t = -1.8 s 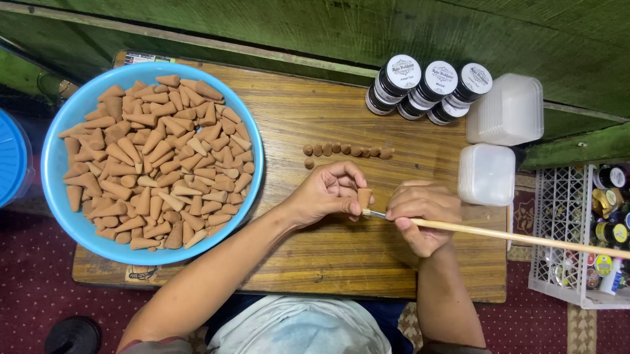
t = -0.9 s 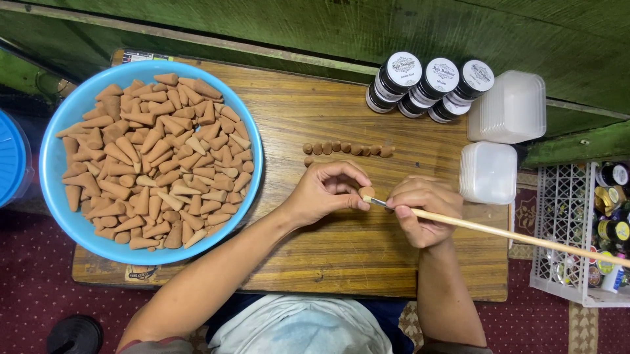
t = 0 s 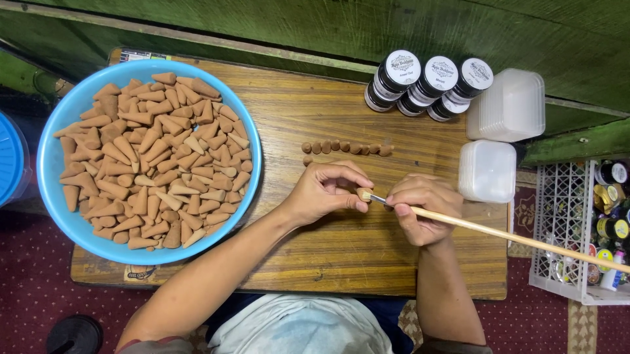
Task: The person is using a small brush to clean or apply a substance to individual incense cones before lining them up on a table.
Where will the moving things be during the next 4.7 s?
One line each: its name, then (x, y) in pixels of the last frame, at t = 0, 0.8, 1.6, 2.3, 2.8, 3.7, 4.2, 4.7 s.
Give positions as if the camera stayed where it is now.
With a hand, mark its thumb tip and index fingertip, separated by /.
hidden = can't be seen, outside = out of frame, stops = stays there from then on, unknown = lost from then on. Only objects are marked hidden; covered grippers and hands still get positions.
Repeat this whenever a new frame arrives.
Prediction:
long wooden-handled paintbrush: (494, 232) (496, 230) (498, 229) (503, 223) (510, 221) (502, 226) (497, 226) (491, 225)
brown incense cone: (363, 195) (363, 196) (362, 194) (364, 198) (368, 207) hidden hidden hidden
left hand: (368, 205)/(369, 184) (364, 206)/(367, 185) (363, 204)/(365, 183) (364, 205)/(371, 188) (367, 215)/(376, 196) (321, 164)/(315, 166) (323, 164)/(318, 161) (320, 167)/(318, 158)
right hand: (394, 201)/(391, 207) (400, 206)/(395, 208) (403, 202)/(397, 206) (408, 197)/(401, 201) (416, 198)/(408, 202) (397, 180)/(390, 185) stops

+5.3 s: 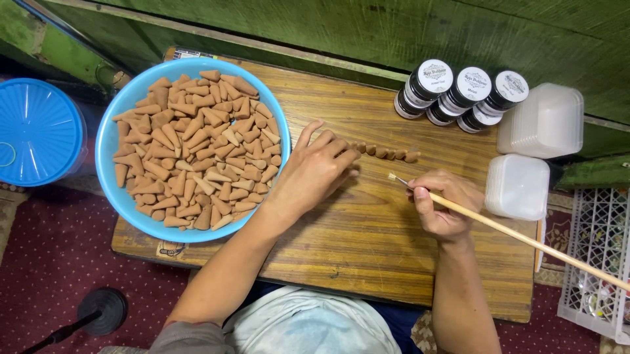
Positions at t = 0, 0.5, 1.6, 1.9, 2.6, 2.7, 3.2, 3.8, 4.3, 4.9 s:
long wooden-handled paintbrush: (514, 233) (489, 205) (345, 160) (371, 168) (555, 212) (557, 214) (527, 228) (519, 225) (525, 232) (527, 237)
brown incense cone: hidden hidden hidden hidden (376, 162) (385, 158) (373, 177) (381, 181) (384, 185) (383, 186)
left hand: (354, 174)/(349, 160) (342, 183)/(346, 172) (203, 149)/(195, 127) (211, 144)/(206, 129) (376, 169)/(387, 149) (380, 158)/(392, 143) (379, 194)/(389, 159) (380, 205)/(391, 167) (379, 208)/(391, 170) (380, 211)/(393, 173)
right hand: (415, 184)/(410, 189) (397, 179)/(391, 181) (264, 176)/(261, 177) (281, 180)/(277, 180) (454, 181)/(440, 178) (453, 181)/(438, 180) (416, 194)/(409, 196) (406, 198)/(405, 202) (417, 206)/(414, 210) (428, 198)/(422, 198)

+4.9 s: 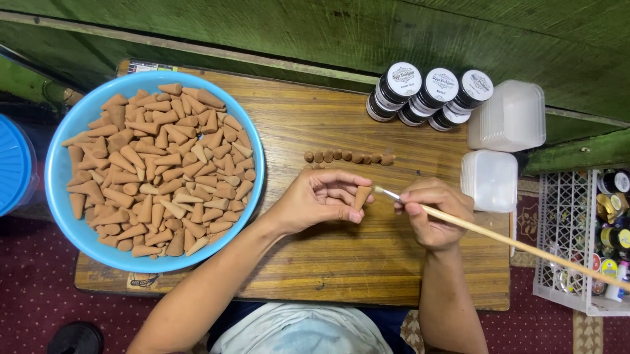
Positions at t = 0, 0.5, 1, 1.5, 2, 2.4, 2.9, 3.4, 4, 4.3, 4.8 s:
long wooden-handled paintbrush: (502, 238) (497, 242) (497, 244) (498, 244) (498, 241) (494, 247) (493, 248) (498, 254) stops
right hand: (406, 204)/(401, 204) (396, 208)/(394, 211) (388, 220)/(385, 225) (394, 207)/(393, 209) (397, 220)/(393, 221) (392, 213)/(390, 215) (391, 226)/(388, 228) (399, 206)/(397, 208) (393, 210)/(390, 212) (392, 224)/(388, 226) (393, 209)/(390, 212)

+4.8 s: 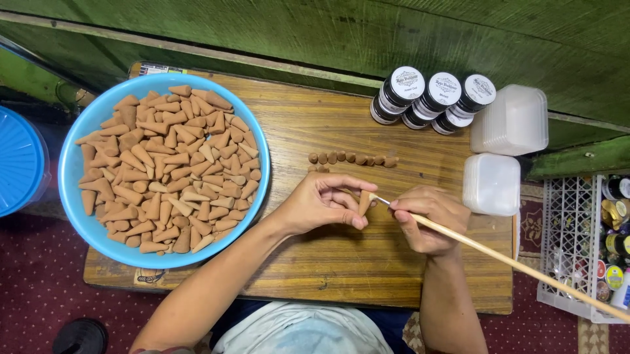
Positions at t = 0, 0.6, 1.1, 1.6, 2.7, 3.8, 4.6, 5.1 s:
long wooden-handled paintbrush: (496, 255) (493, 253) (492, 252) (497, 255) (508, 259) (510, 231) (510, 224) (516, 225)
left hand: (360, 228)/(371, 189) (361, 228)/(371, 195) (360, 227)/(370, 191) (363, 227)/(372, 189) (360, 222)/(366, 187) (359, 206)/(365, 178) (367, 208)/(368, 186) (365, 212)/(365, 187)
right hand: (396, 208)/(393, 211) (393, 217)/(390, 221) (389, 228)/(384, 230) (401, 218)/(399, 218) (390, 213)/(386, 215) (381, 216)/(382, 212) (392, 207)/(388, 205) (403, 210)/(399, 208)

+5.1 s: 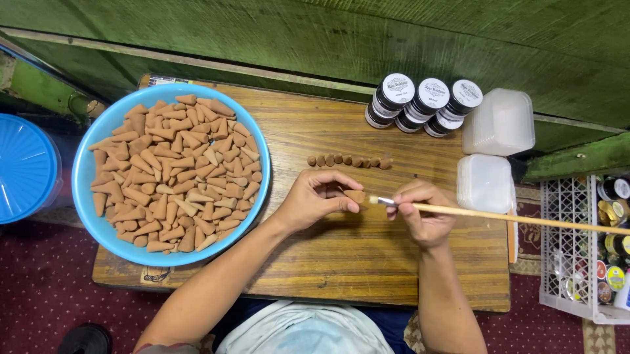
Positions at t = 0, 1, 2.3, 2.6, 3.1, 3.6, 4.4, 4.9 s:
left hand: (361, 208)/(361, 185) (359, 212)/(361, 189) (358, 206)/(361, 188) (356, 204)/(359, 187) (357, 207)/(359, 188) (357, 207)/(357, 190) (355, 207)/(355, 191) (333, 174)/(337, 175)
right hand: (397, 206)/(393, 204) (383, 205)/(383, 205) (388, 209)/(386, 209) (386, 198)/(387, 201) (385, 205)/(385, 205) (393, 209)/(392, 209) (389, 200)/(389, 201) (400, 182)/(400, 184)

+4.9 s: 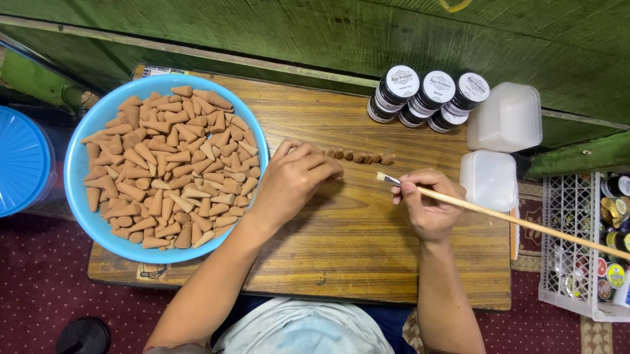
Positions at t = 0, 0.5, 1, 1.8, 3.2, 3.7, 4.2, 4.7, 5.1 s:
long wooden-handled paintbrush: (507, 217) (503, 218) (502, 218) (386, 161) (505, 219) (495, 219) (498, 227) (500, 233) (502, 239)
brown incense cone: hidden hidden hidden hidden (359, 179) (359, 190) (360, 193) stops
left hand: (334, 171)/(338, 172) (337, 169)/(335, 171) (338, 170)/(336, 169) (185, 189)/(181, 176) (358, 190)/(362, 166) (356, 204)/(365, 175) (356, 207)/(365, 180) (358, 213)/(368, 179) (358, 214)/(367, 180)
right hand: (404, 180)/(403, 182) (398, 181)/(400, 183) (394, 182)/(396, 183) (271, 185)/(268, 183) (401, 209)/(398, 205) (382, 211)/(383, 212) (386, 200)/(386, 203) (382, 213)/(382, 215) (392, 199)/(392, 200)

